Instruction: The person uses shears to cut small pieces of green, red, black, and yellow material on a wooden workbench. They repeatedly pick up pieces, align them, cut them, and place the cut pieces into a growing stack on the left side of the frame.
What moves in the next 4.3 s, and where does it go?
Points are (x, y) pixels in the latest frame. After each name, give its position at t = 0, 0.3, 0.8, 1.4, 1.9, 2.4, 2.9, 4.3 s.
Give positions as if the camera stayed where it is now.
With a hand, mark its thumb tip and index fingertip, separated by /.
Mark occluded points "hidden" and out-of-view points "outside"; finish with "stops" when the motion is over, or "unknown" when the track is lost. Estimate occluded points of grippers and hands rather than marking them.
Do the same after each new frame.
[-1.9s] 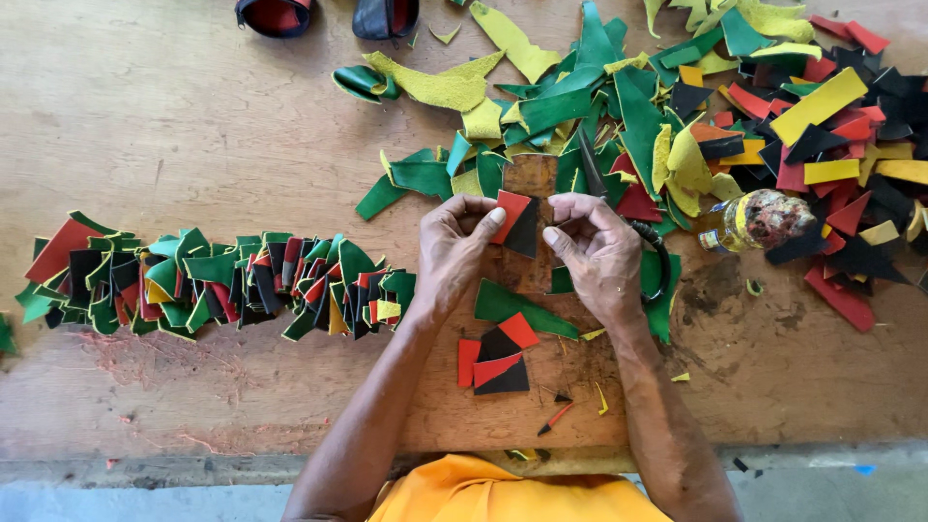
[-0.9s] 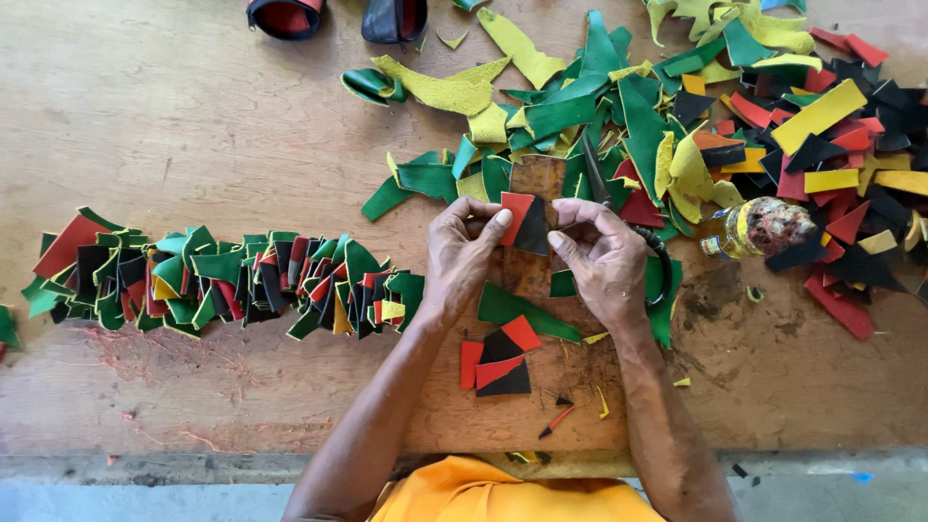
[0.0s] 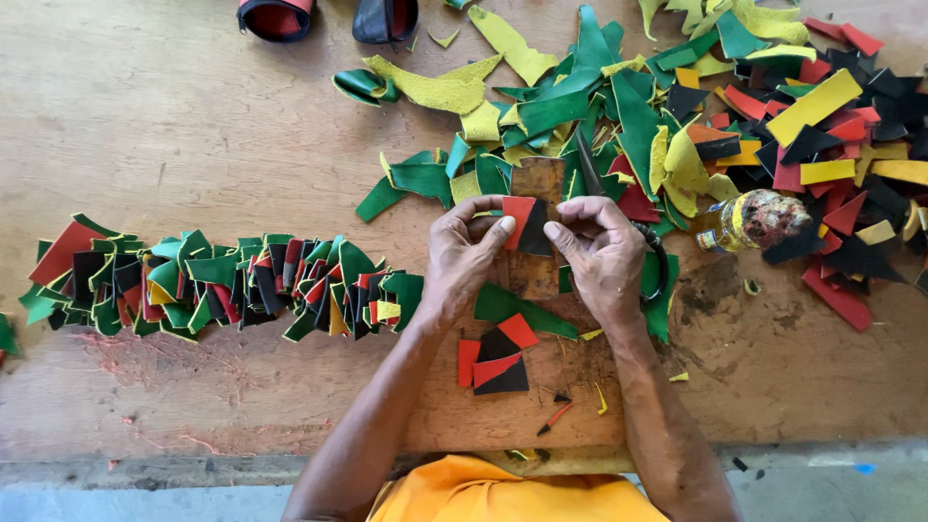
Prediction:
red and black leather pieces: (525, 223) (530, 228) (503, 205) (471, 204) (490, 218) (483, 200) (468, 199) (504, 225)
rusty rectangular metal plate: (534, 228) (541, 231) (513, 211) (474, 209) (493, 225) (493, 204) (479, 202) (516, 235)
small pointed green leather scrap with yellow back: hidden hidden hidden hidden hidden (569, 185) (569, 182) (541, 240)
left hand: (511, 220)/(511, 205) (516, 223)/(519, 212) (503, 212)/(495, 196) (468, 204)/(468, 183) (488, 221)/(488, 197) (483, 200)/(472, 186) (475, 197)/(462, 187) (513, 221)/(515, 207)
right hand: (549, 226)/(565, 210) (549, 225)/(578, 196) (626, 196)/(629, 183) (588, 233)/(610, 188) (557, 231)/(580, 204) (570, 207)/(582, 192) (584, 189)/(593, 182) (547, 221)/(550, 195)

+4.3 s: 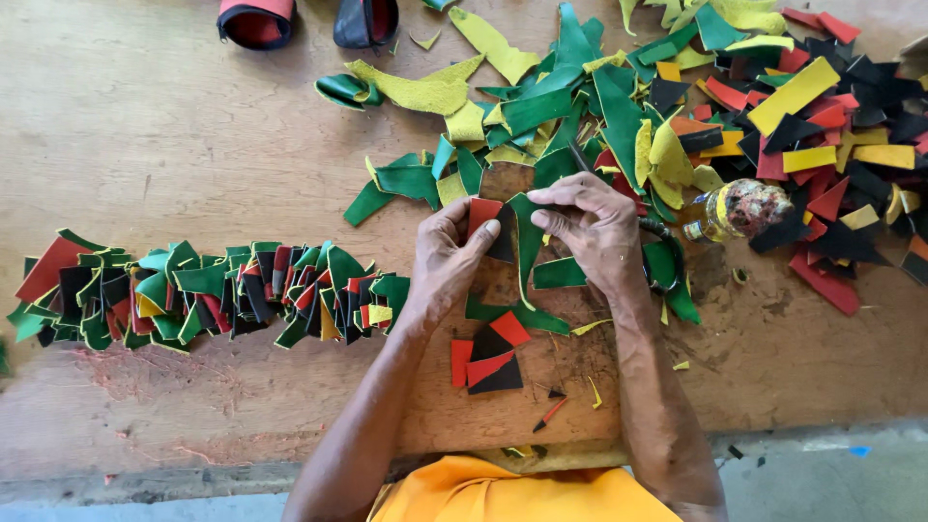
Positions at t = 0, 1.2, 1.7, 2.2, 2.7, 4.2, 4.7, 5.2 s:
black metal shears: (645, 228) (645, 228) (627, 227) (626, 235) (626, 229) (545, 306) stops
small pointed green leather scrap with yellow back: (526, 239) (523, 250) (521, 242) (536, 242) (536, 237) (519, 223) stops
left hand: (498, 222)/(500, 208) (519, 230)/(493, 170) (505, 220)/(510, 214) (504, 224)/(509, 221) (505, 233)/(508, 223) (518, 225)/(513, 175) (515, 226)/(517, 178) (520, 229)/(521, 180)
right hand: (532, 220)/(534, 194) (539, 224)/(543, 198) (631, 272)/(666, 233) (627, 270)/(634, 251) (598, 265)/(612, 255) (515, 339)/(524, 324) (520, 327)/(525, 320) (516, 319)/(522, 323)

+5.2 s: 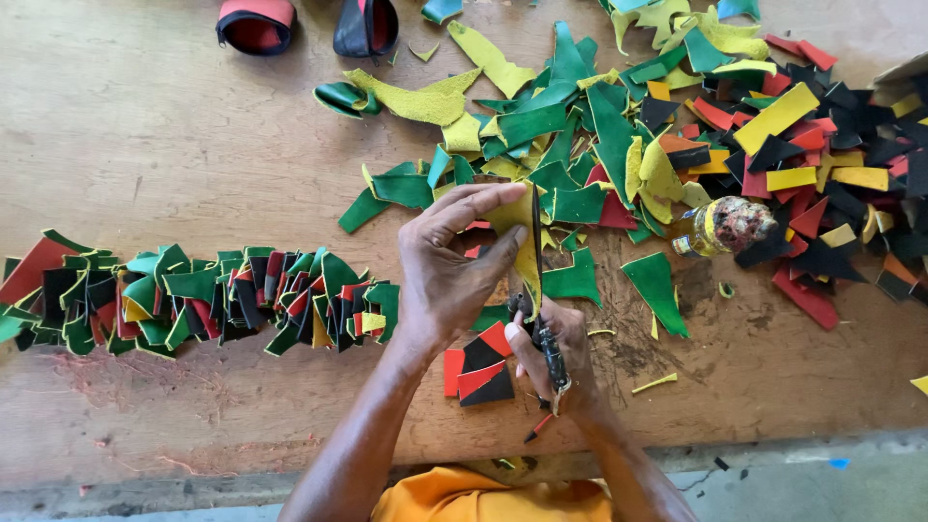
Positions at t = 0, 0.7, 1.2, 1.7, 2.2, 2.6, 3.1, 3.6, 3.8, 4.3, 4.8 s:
black metal shears: (539, 307) (554, 301) (644, 235) (652, 217) stops
red and black leather pieces: (476, 235) (486, 237) (503, 253) (497, 243) (494, 236) (501, 234) (513, 238) (514, 231) (513, 232) (491, 229) (487, 227)
rusty rectangular metal plate: (495, 241) (495, 241) (495, 241) (495, 241) (495, 241) (501, 239) (516, 247) (520, 241) (519, 243) (504, 239) (496, 236)
small pointed green leather scrap with yellow back: (521, 229) (544, 238) (546, 233) (540, 272) (553, 227) (558, 225) (573, 213) (569, 205) (566, 205) (558, 212) (537, 213)
left hand: (520, 235)/(522, 187) (536, 241)/(538, 195) (494, 259)/(505, 253) (499, 250)/(512, 240) (495, 242)/(462, 198) (498, 236)/(493, 219) (508, 240)/(501, 215) (522, 238)/(506, 201) (519, 237)/(511, 210) (504, 225)/(489, 207) (499, 224)/(481, 201)
right hand: (511, 325)/(517, 328) (522, 311)/(523, 312) (631, 275)/(668, 258) (542, 296)/(541, 276) (549, 231)/(554, 228) (540, 239)/(548, 225) (537, 245)/(558, 226) (537, 240)/(557, 220) (538, 240)/(557, 223) (553, 235)/(566, 230) (542, 234)/(549, 227)

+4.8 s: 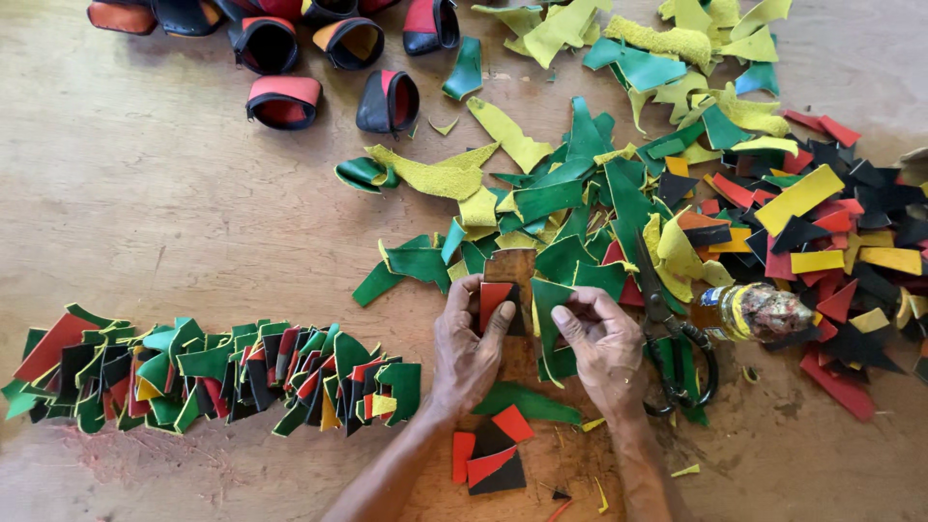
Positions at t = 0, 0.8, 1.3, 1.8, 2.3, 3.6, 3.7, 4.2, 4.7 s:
red and black leather pieces: (500, 306) (501, 306) (501, 307) (498, 307) (510, 314) (527, 324) (527, 324) (519, 326) (483, 319)
rusty rectangular metal plate: (509, 312) (511, 312) (510, 313) (507, 312) (524, 305) (544, 317) (546, 317) (536, 318) (494, 314)
small pointed green leather scrap with yellow back: (550, 310) (541, 316) (538, 316) (536, 318) (555, 347) stops
long green leather scrap: (561, 258) (561, 258) (561, 258) (561, 258) (561, 258) (586, 242) (590, 245) (595, 261) (556, 204)
left hand: (512, 303)/(494, 278) (515, 308)/(506, 284) (515, 306)/(505, 283) (514, 305)/(503, 283) (525, 319)/(513, 290) (539, 336)/(529, 301) (540, 336)/(534, 304) (535, 333)/(532, 304) (500, 317)/(483, 293)
right hand: (556, 311)/(564, 304) (549, 314)/(554, 309) (545, 317)/(551, 314) (543, 319)/(550, 315) (578, 303)/(609, 332) (594, 223)/(609, 201) (590, 226)/(610, 197) (586, 238)/(591, 219) (530, 263)/(522, 238)

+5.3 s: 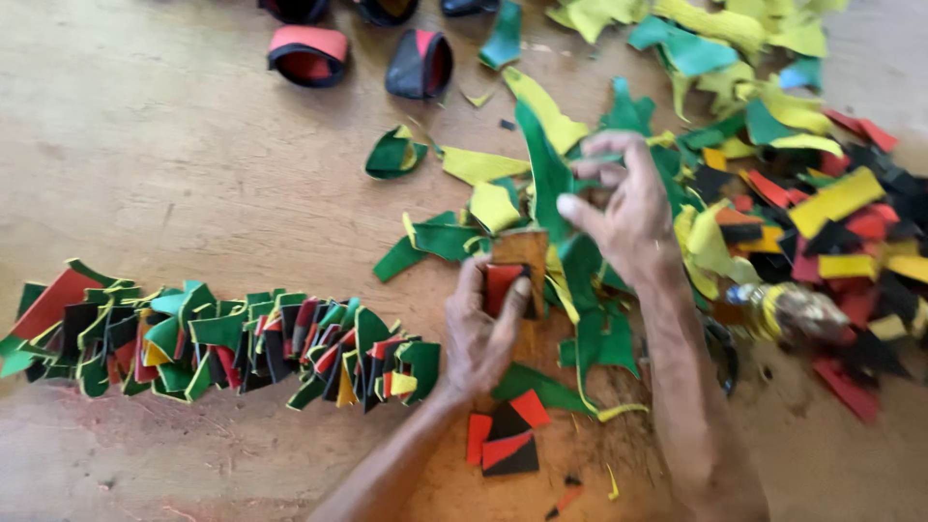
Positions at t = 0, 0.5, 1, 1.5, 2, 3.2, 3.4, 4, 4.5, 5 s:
long green leather scrap: (548, 174) (567, 290) (549, 306) (549, 307) (549, 306) (545, 312) (546, 311) (549, 312) (544, 310) (542, 309)
left hand: (523, 282)/(507, 266) (528, 281)/(516, 261) (534, 282)/(521, 257) (537, 283)/(528, 265) (537, 282)/(527, 269) (541, 286)/(527, 273) (536, 285)/(526, 264) stops
right hand: (567, 205)/(590, 158) (579, 314)/(581, 298) (559, 319)/(564, 305) (559, 319)/(564, 306) (560, 317)/(564, 306) (559, 314)/(558, 311) (601, 305)/(564, 300) (566, 317)/(566, 307) (570, 317)/(564, 305) (559, 319)/(564, 302)

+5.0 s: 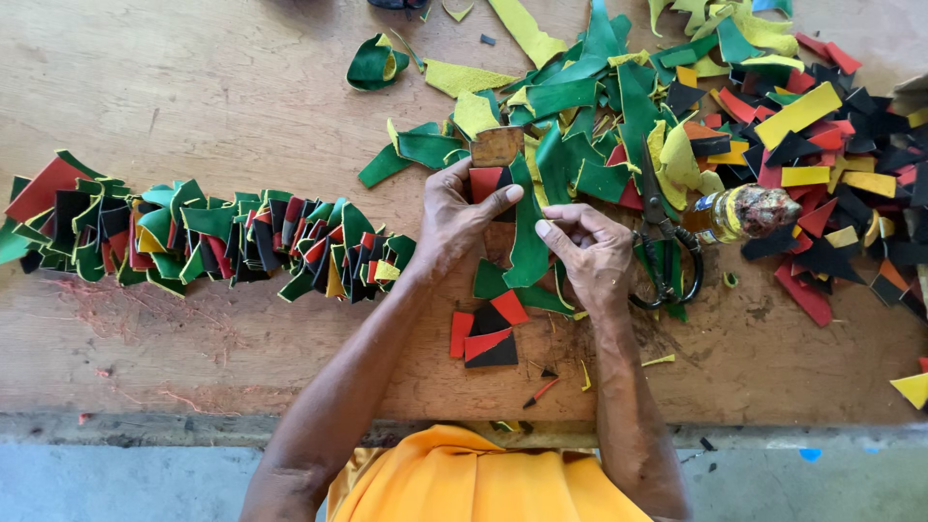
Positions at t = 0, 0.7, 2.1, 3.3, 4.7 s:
black metal shears: (654, 212) (654, 212) (654, 212) (672, 210) (566, 259)
red and black leather pieces: (490, 188) (482, 184) (494, 195) hidden (504, 204)
rusty rectangular metal plate: (497, 191) (493, 190) (504, 199) (501, 165) hidden
long green leather scrap: (526, 223) (532, 211) (542, 222) (582, 229) (585, 176)
left hand: (521, 190)/(509, 170) (512, 180)/(501, 157) (525, 188)/(514, 170) (558, 237)/(544, 211) (566, 197)/(553, 166)
right hand: (542, 226)/(547, 211) (528, 237)/(546, 209) (536, 229)/(557, 208) (646, 252)/(680, 231) (538, 291)/(552, 271)

